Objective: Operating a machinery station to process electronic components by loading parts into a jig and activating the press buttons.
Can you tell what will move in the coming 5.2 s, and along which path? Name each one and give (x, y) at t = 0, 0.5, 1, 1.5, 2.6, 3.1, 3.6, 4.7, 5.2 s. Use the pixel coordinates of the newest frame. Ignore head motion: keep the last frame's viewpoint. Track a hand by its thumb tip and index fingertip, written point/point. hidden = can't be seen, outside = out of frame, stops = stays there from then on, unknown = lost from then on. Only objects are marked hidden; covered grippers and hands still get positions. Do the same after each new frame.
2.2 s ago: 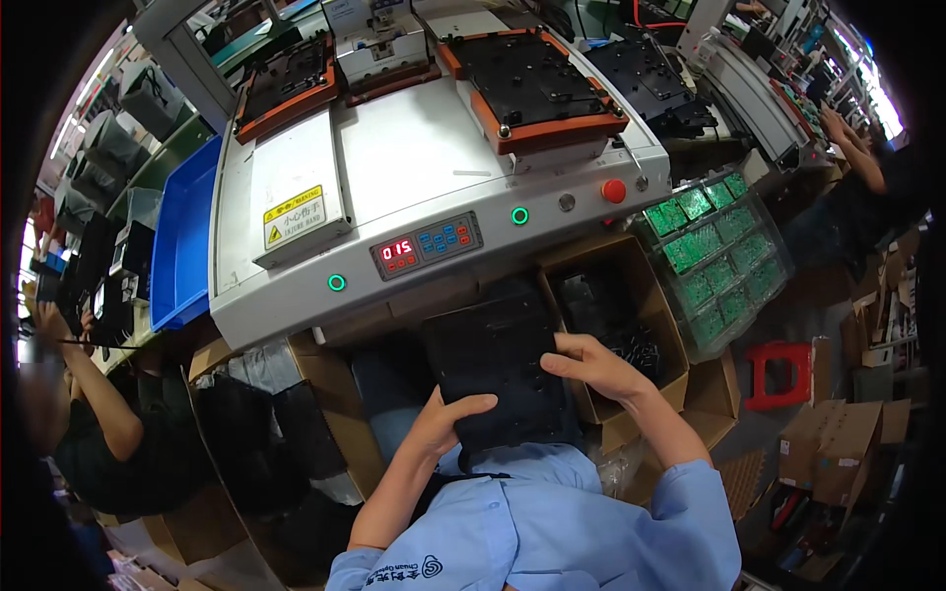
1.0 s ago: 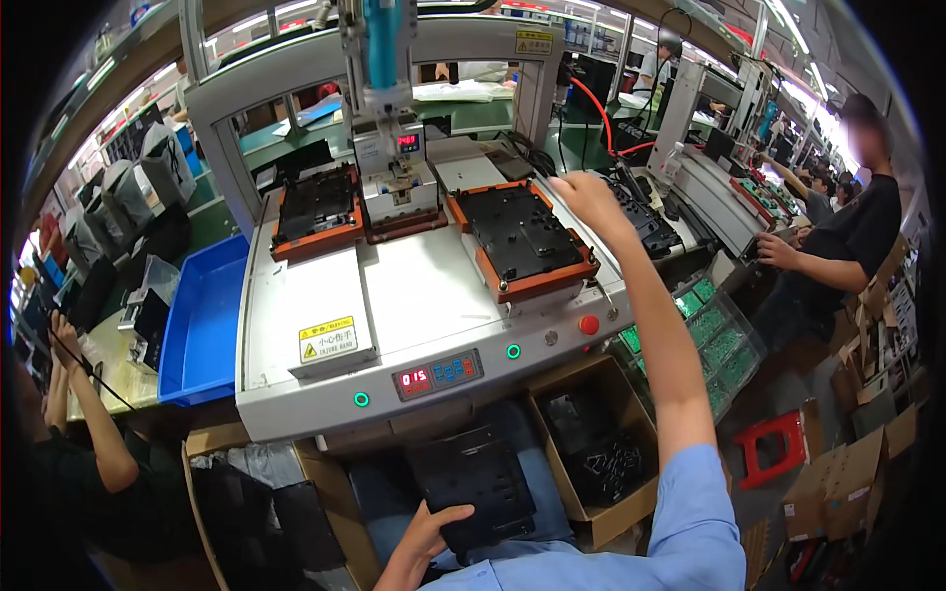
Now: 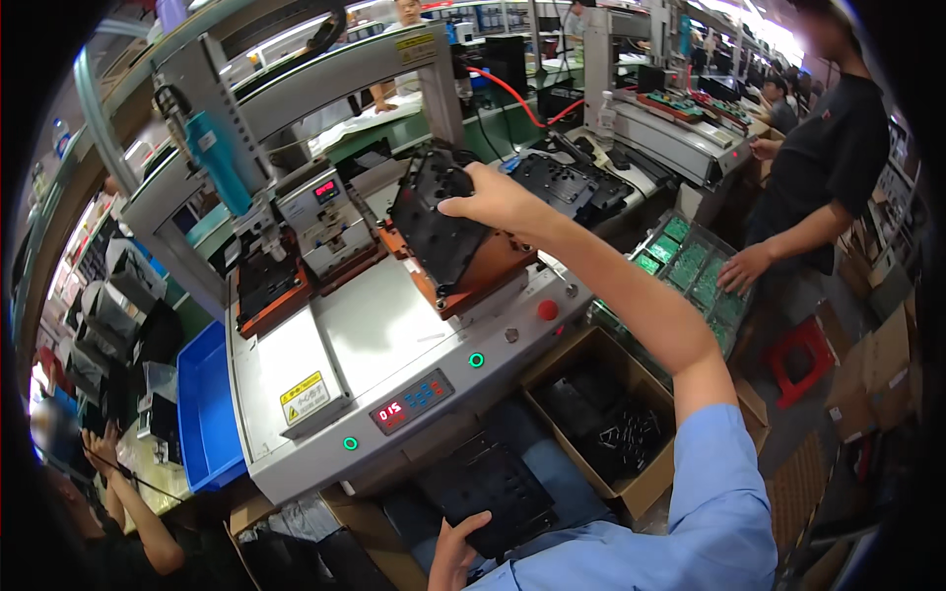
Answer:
black plastic housing panel: (488, 495) (484, 487) (501, 469) (509, 422) (451, 243) (455, 244) (446, 237) stops
black plastic housing panel: (439, 219) (629, 159) (600, 177) stops
left hand: (488, 513)/(478, 490) (477, 510)/(472, 485) (504, 500)/(488, 473) (518, 451)/(509, 419) (419, 273)/(419, 252) (441, 235)/(432, 228) (481, 256)/(459, 230) (485, 258)/(464, 233) (477, 247)/(460, 224)
right hand: (452, 205)/(463, 197) (642, 152)/(647, 153) (626, 169)/(630, 176) (578, 410)/(562, 398) (453, 209)/(455, 210) (458, 216)/(467, 226) (466, 214)/(466, 218) (533, 187)/(540, 157) (692, 369)/(684, 325)

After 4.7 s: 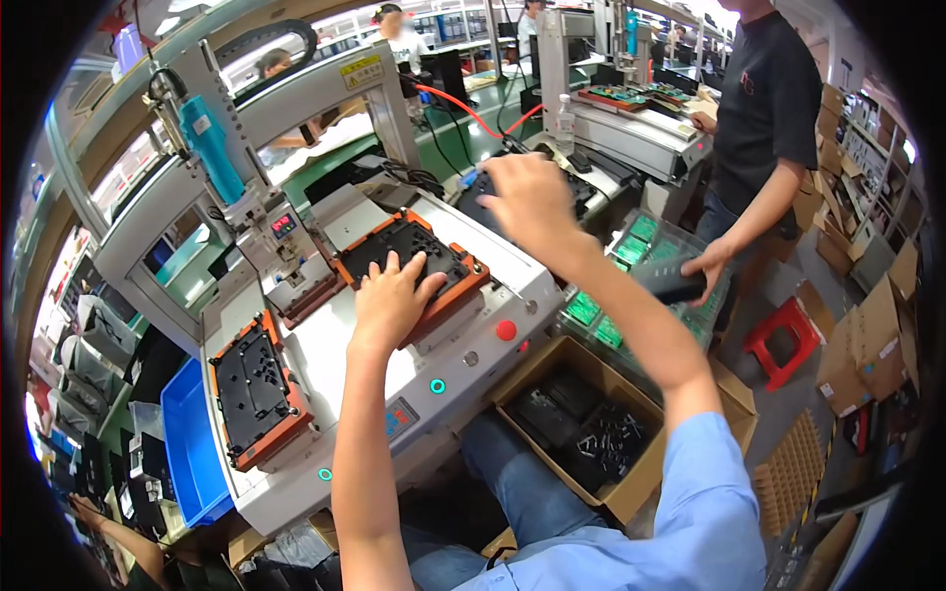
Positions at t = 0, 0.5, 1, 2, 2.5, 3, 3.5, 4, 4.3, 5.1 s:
black plastic housing panel: (406, 256) (400, 257) (405, 252) (403, 253) (408, 253) (373, 237) stops
stack of small black cover plates: hidden (656, 335) (568, 350) (546, 406) stops
left hand: (439, 279)/(419, 255) (431, 270)/(414, 247) (436, 269)/(418, 247) (446, 271)/(424, 252) (445, 268)/(424, 250) (371, 476)/(357, 458) (364, 486)/(326, 470) (363, 477)/(325, 471) (363, 473)/(327, 467) (361, 481)/(322, 474)
right hand: (483, 203)/(488, 172) (665, 368)/(652, 326) (577, 371)/(595, 337) (473, 258)/(483, 246) (473, 265)/(474, 252) (457, 411)/(451, 375) (455, 403)/(449, 368) (366, 403)/(362, 362) (293, 377)/(302, 347) (263, 359)/(299, 350)

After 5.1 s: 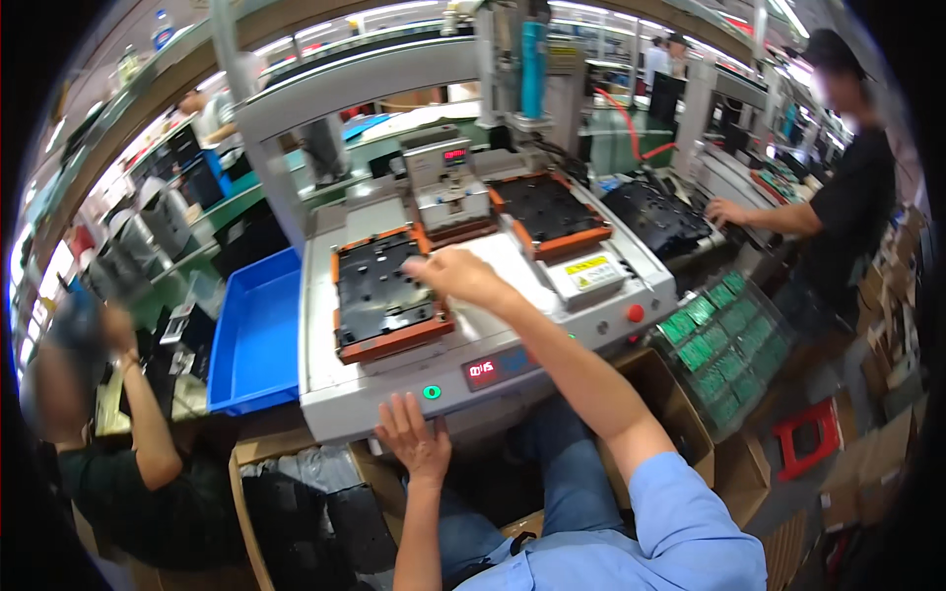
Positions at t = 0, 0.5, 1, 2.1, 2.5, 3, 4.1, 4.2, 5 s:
black plastic housing panel: (381, 284) (429, 235) (708, 206) (679, 208) (677, 207) hidden hidden hidden hidden
black ribbed housing panel: hidden hidden hidden hidden hidden hidden (416, 504) (462, 510) (568, 477)
left hand: (437, 417)/(411, 396) (429, 415)/(404, 393) (425, 418)/(391, 403) (427, 419)/(390, 405) (428, 422)/(397, 406) (348, 501)/(334, 489) (388, 506)/(387, 495) (431, 491)/(433, 485) (553, 478)/(547, 463)
right hand: (406, 264)/(437, 271) (507, 225)/(498, 205) (738, 213)/(735, 212) (700, 208)/(717, 219) (724, 275)/(719, 267) (595, 436)/(605, 417) (561, 453)/(551, 444) (538, 462)/(524, 442) (650, 440)/(660, 435)

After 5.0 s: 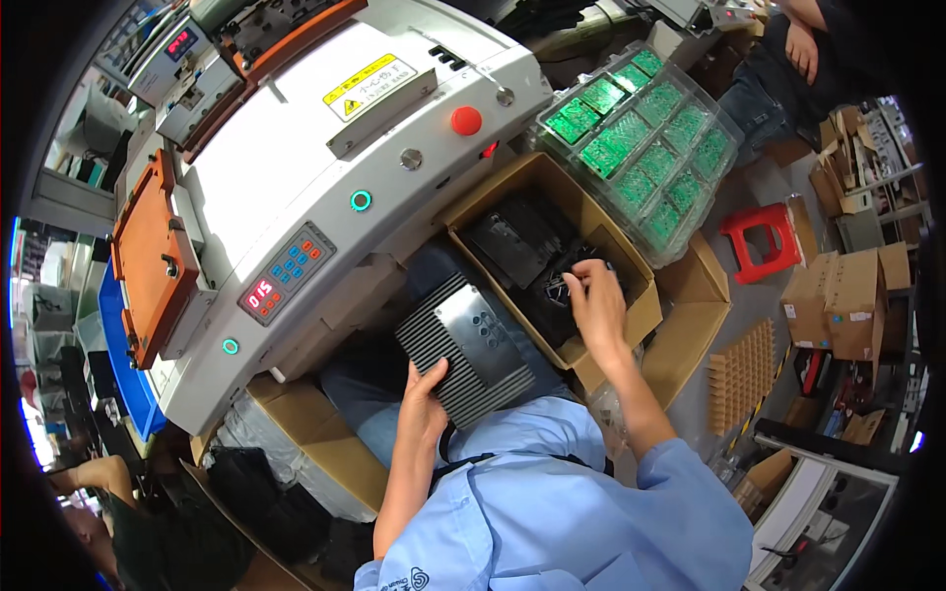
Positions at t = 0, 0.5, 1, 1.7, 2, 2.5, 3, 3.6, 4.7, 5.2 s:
black ribbed housing panel: (466, 352) (444, 349) (458, 346) (447, 343) (457, 347) (450, 350) (427, 358) (434, 368) (227, 241) (154, 227)
small plastic insert strip: hidden (590, 271) (509, 291) (479, 305) (487, 316) (483, 322) (455, 325) hidden hidden hidden
small black cover plate: hidden hidden hidden hidden hidden hidden (509, 242) (455, 325) hidden hidden
left hand: (445, 362)/(437, 339) (430, 366)/(417, 344) (449, 363)/(433, 339) (447, 361)/(427, 336) (448, 368)/(427, 338) (436, 366)/(420, 339) (404, 367)/(393, 343) (413, 362)/(412, 337) (345, 423)/(269, 354) (163, 292)/(133, 271)
right hand: (563, 279)/(575, 270) (596, 277)/(594, 264) (534, 295)/(530, 282) (495, 320)/(492, 309) (491, 316)/(493, 305) (476, 310)/(473, 309) (508, 266)/(514, 218) (484, 321)/(457, 326) (283, 249)/(275, 218) (153, 164)/(178, 173)

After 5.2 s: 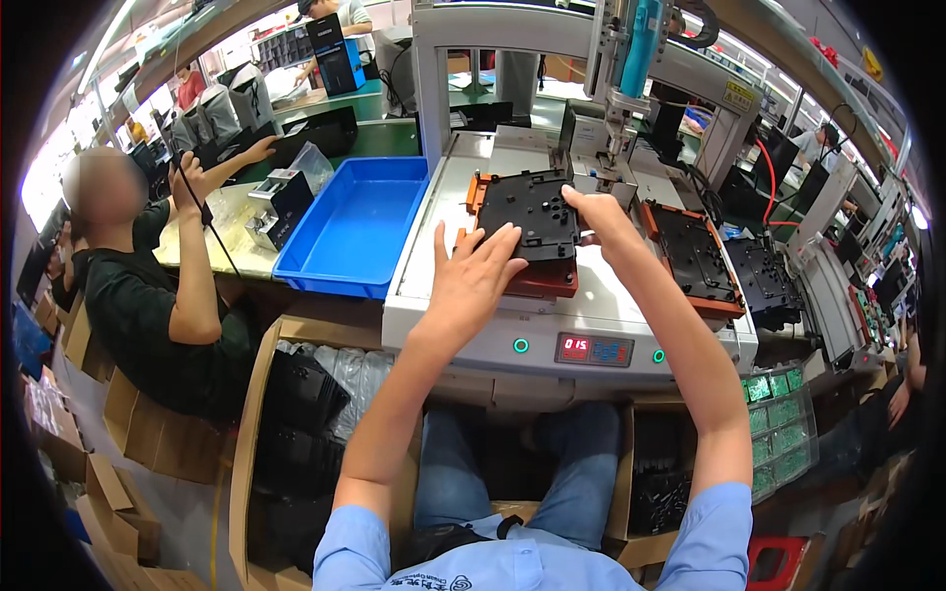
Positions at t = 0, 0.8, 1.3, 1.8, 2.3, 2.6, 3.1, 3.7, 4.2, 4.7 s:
left hand: (522, 262)/(518, 225) (584, 263)/(557, 226) (571, 258)/(562, 224) (546, 245)/(546, 233) (462, 256)/(459, 253) (444, 236)/(450, 237) (475, 170)/(482, 174) (438, 166)/(438, 167) (432, 187)/(426, 185) (439, 193)/(430, 183)
right hand: (564, 188)/(562, 210) (567, 179)/(586, 194) (561, 174)/(568, 189) (564, 270)/(571, 264) (556, 268)/(561, 265) (558, 271)/(560, 266) (554, 273)/(556, 266) (644, 285)/(657, 261) (746, 318)/(749, 307) (622, 377)/(660, 353)

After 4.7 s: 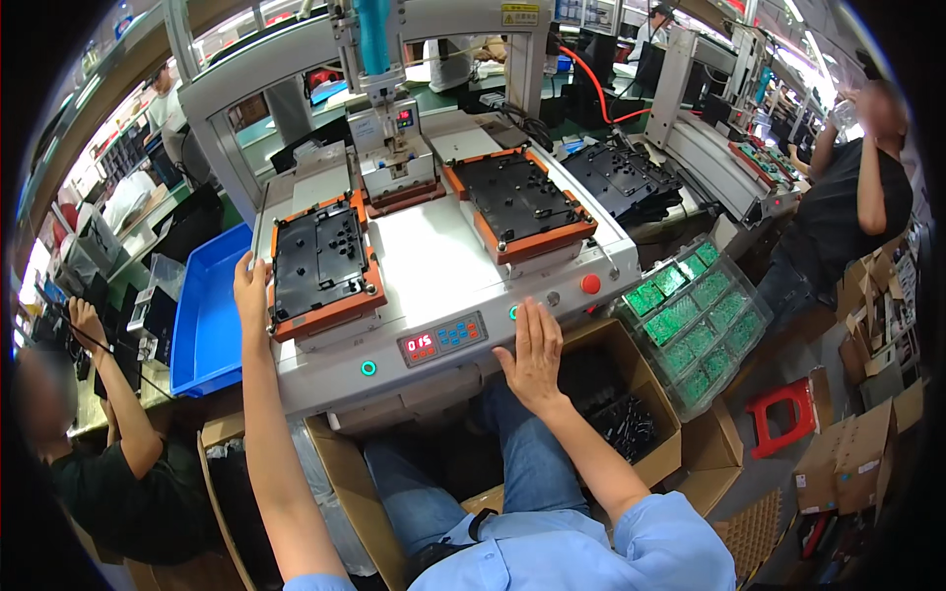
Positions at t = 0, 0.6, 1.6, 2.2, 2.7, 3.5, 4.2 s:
black plastic housing panel: (517, 197) (517, 197) (517, 197) (517, 197) (502, 178) (646, 162) (645, 165)
left hand: (258, 259)/(251, 252) (249, 285)/(243, 275) (367, 401)/(353, 384) (371, 400)/(354, 378) (358, 401)/(341, 378) (358, 407)/(335, 384) (372, 411)/(355, 390)
right hand: (497, 348)/(522, 308) (589, 202)/(590, 203) (578, 192)/(589, 200) (530, 162)/(558, 175) (522, 174)/(543, 152) (671, 164)/(678, 165) (544, 430)/(538, 427)

